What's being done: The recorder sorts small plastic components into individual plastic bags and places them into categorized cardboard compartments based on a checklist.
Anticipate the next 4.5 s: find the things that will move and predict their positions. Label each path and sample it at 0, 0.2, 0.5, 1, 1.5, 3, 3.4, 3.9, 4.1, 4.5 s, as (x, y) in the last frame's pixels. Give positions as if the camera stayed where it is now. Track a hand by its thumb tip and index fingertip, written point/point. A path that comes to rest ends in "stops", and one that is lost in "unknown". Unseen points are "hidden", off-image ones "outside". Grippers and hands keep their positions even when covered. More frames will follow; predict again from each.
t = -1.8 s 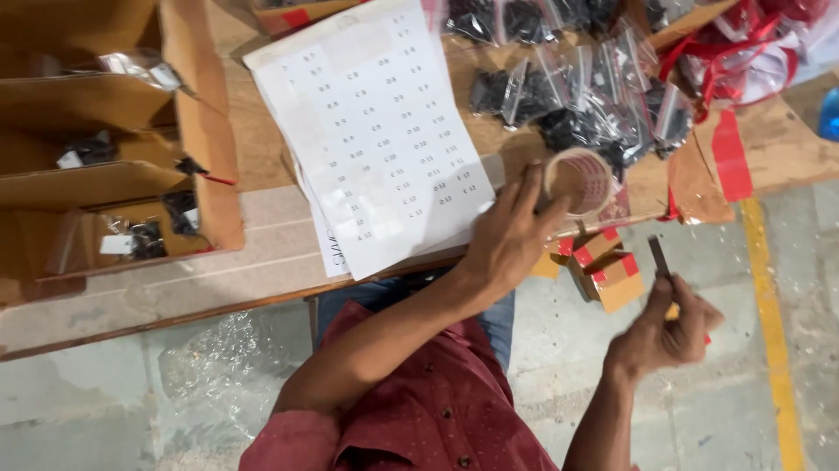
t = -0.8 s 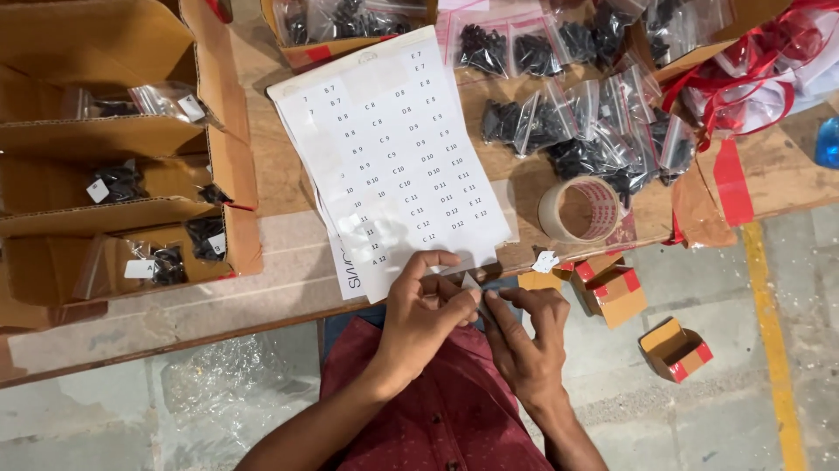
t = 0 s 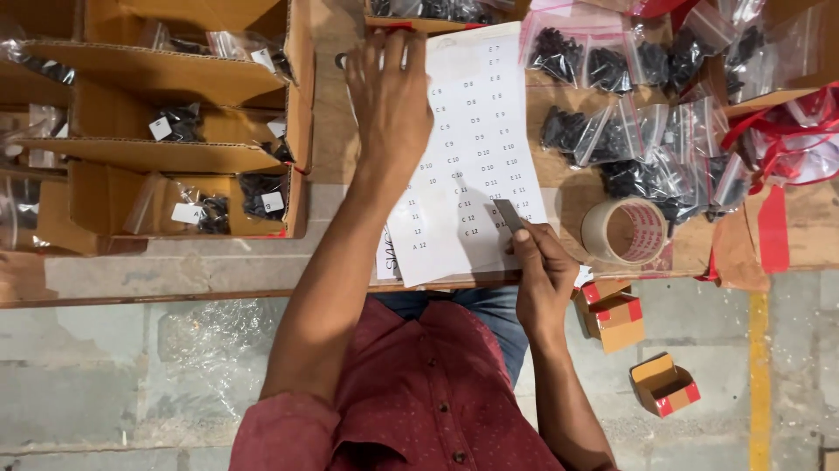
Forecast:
flat metal cutter blade: (510, 218) (517, 220) (518, 200) (502, 173) (470, 136) (442, 127) stops
white sheet of printed labels: (456, 157) (448, 161) (444, 166) (437, 164) (440, 167) (430, 168) stops
left hand: (414, 77)/(415, 34) (405, 64)/(392, 42) (389, 81)/(380, 61) (437, 153)/(428, 130) (447, 163)/(429, 133) (424, 154)/(425, 127) (423, 163)/(419, 121) (423, 161)/(426, 123) (423, 154)/(430, 124) (426, 151)/(430, 124)
right hand: (520, 234)/(510, 224) (533, 232)/(528, 211) (535, 214)/(526, 189) (509, 185)/(505, 187) (480, 153)/(474, 125) (452, 146)/(442, 114) stops

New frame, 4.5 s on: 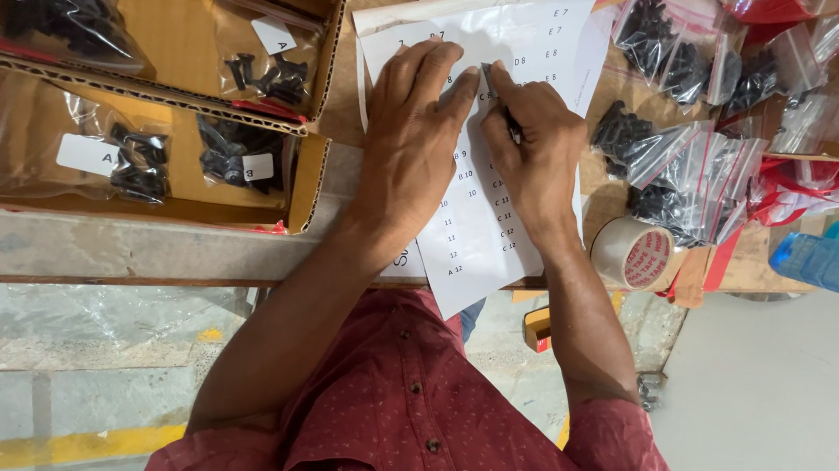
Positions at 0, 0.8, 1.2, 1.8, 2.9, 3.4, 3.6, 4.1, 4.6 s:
flat metal cutter blade: (490, 81) (491, 85) (491, 93) (495, 100) (491, 131) (491, 140) (491, 145) (494, 159) (495, 166)
right hand: (495, 113)/(497, 67) (497, 121)/(500, 71) (499, 125)/(500, 80) (497, 132)/(500, 84) (496, 161)/(497, 121) (498, 174)/(499, 131) (497, 178)/(499, 137) (499, 191)/(502, 152) (499, 196)/(500, 158)

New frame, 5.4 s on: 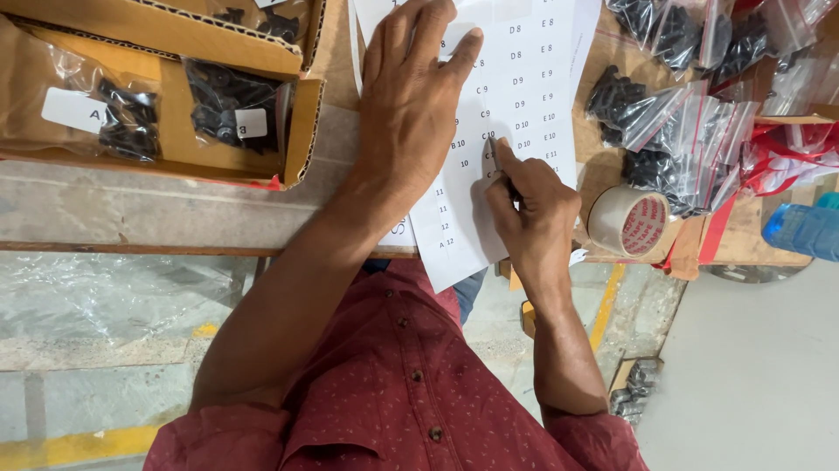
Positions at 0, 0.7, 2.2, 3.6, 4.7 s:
flat metal cutter blade: (496, 154) (496, 171) (499, 192) (507, 235) (603, 249)
left hand: (451, 71)/(474, 35) (456, 65)/(470, 33) (454, 58)/(471, 26) (446, 57)/(476, 21) (434, 64)/(481, 21)
right hand: (500, 187)/(503, 146) (499, 204)/(503, 164) (496, 225)/(503, 185) (508, 260)/(513, 227) (576, 266)/(601, 239)

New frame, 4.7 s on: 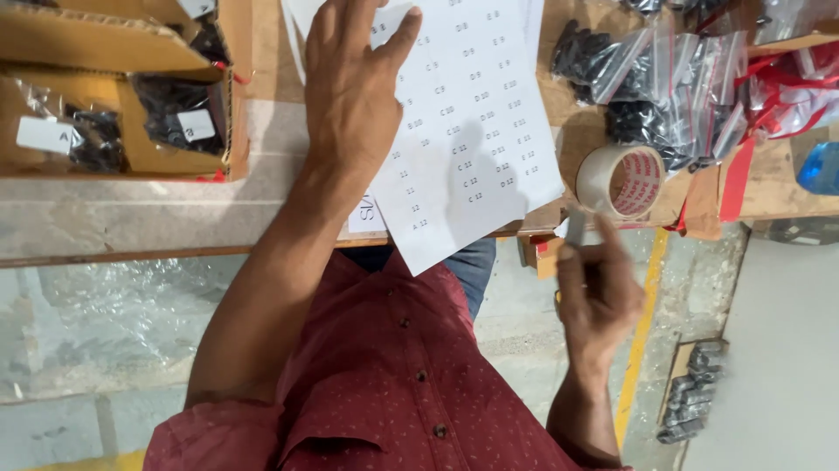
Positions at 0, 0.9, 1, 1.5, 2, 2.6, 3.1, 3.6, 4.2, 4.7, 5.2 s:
flat metal cutter blade: (577, 228) (659, 235) (655, 236) (645, 223) (666, 224) stops
white sheet of printed labels: (435, 97) (454, 109) (454, 109) (454, 109) (421, 90) (418, 98) (418, 97) (419, 93) (426, 128) stops
small white C sticker: hidden hidden hidden hidden (457, 198) hidden hidden hidden (504, 157) hidden hidden
left hand: (381, 70)/(411, 21) (382, 180)/(414, 179) (380, 230)/(407, 227) (412, 323)/(415, 305) (436, 256)/(439, 248) (451, 244)/(407, 203) (449, 240)/(414, 204) (450, 240)/(421, 207) (513, 327)/(501, 320) unknown
right hand: (558, 250)/(580, 219) (684, 240)/(682, 240) (674, 241)/(684, 236) (669, 231)/(671, 211) (651, 242)/(661, 235) (472, 227)/(467, 193) (467, 218)/(457, 194) (468, 219)/(460, 202) (526, 164)/(524, 161) (497, 178)/(500, 176) (497, 185)/(500, 183)

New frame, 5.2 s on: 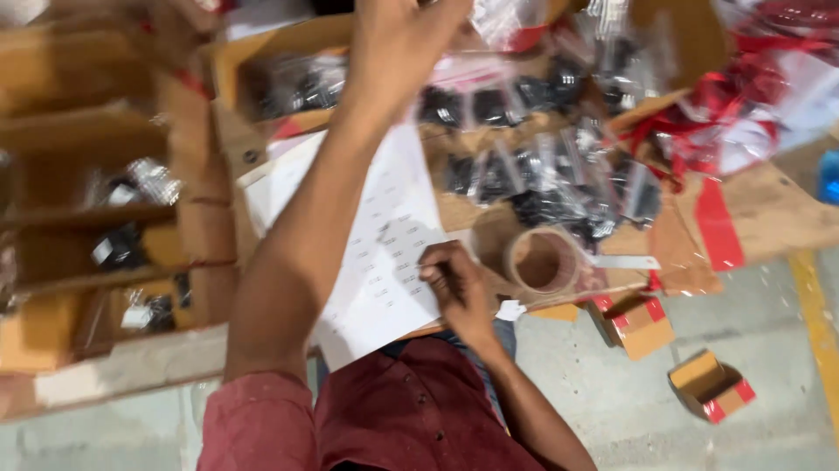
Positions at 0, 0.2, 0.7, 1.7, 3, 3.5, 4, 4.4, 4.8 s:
shiny clear zip bag of small parts: hidden (382, 154) (71, 380) (154, 318) (141, 336) stops
small clear zip bag of parts: hidden hidden hidden hidden hidden hidden hidden (428, 193) (399, 240)
small white C sticker: hidden hidden (436, 279) (435, 277) hidden hidden hidden (426, 279) (399, 267)
right hand: (424, 273)/(423, 272) (424, 269)/(426, 265) (423, 288)/(431, 288) (422, 285)/(430, 282) (415, 296)/(417, 295) (414, 301)/(418, 299) (413, 299)/(415, 299) (420, 288)/(420, 285) (388, 282)/(387, 279)

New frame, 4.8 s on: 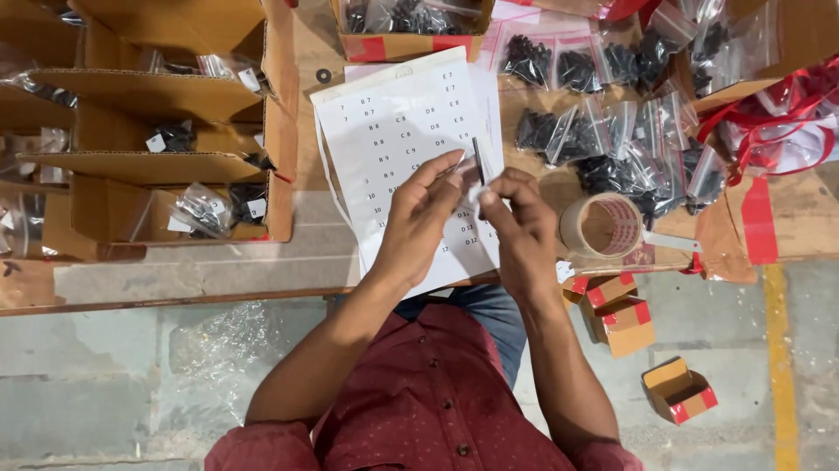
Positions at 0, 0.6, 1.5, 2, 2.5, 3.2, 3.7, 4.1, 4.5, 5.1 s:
white sheet of printed labels: (404, 164) (404, 164) (404, 164) (404, 164) (404, 164) (404, 164) (404, 164) (404, 164) (445, 183) (447, 175)
small clear zip bag of parts: (471, 174) (461, 177) (349, 146) (256, 131) (254, 160) stops
small white C sticker: (477, 195) (454, 186) hidden hidden (254, 159) stops
left hand: (458, 181)/(467, 154) (440, 196)/(453, 168) (343, 268)/(334, 233) (349, 280)/(351, 257) (383, 276)/(389, 264) (417, 217)/(396, 180) (439, 272)/(426, 238) (440, 321)/(429, 308) (463, 283)/(441, 254) (457, 271)/(437, 247)
right hand: (486, 197)/(482, 195) (457, 194)/(473, 188) (313, 157)/(315, 139) (204, 123)/(184, 86) (449, 159)/(450, 142) (508, 209)/(511, 198) (511, 215)/(512, 206) (507, 215)/(509, 206) (508, 223)/(509, 212) (479, 268)/(474, 242)

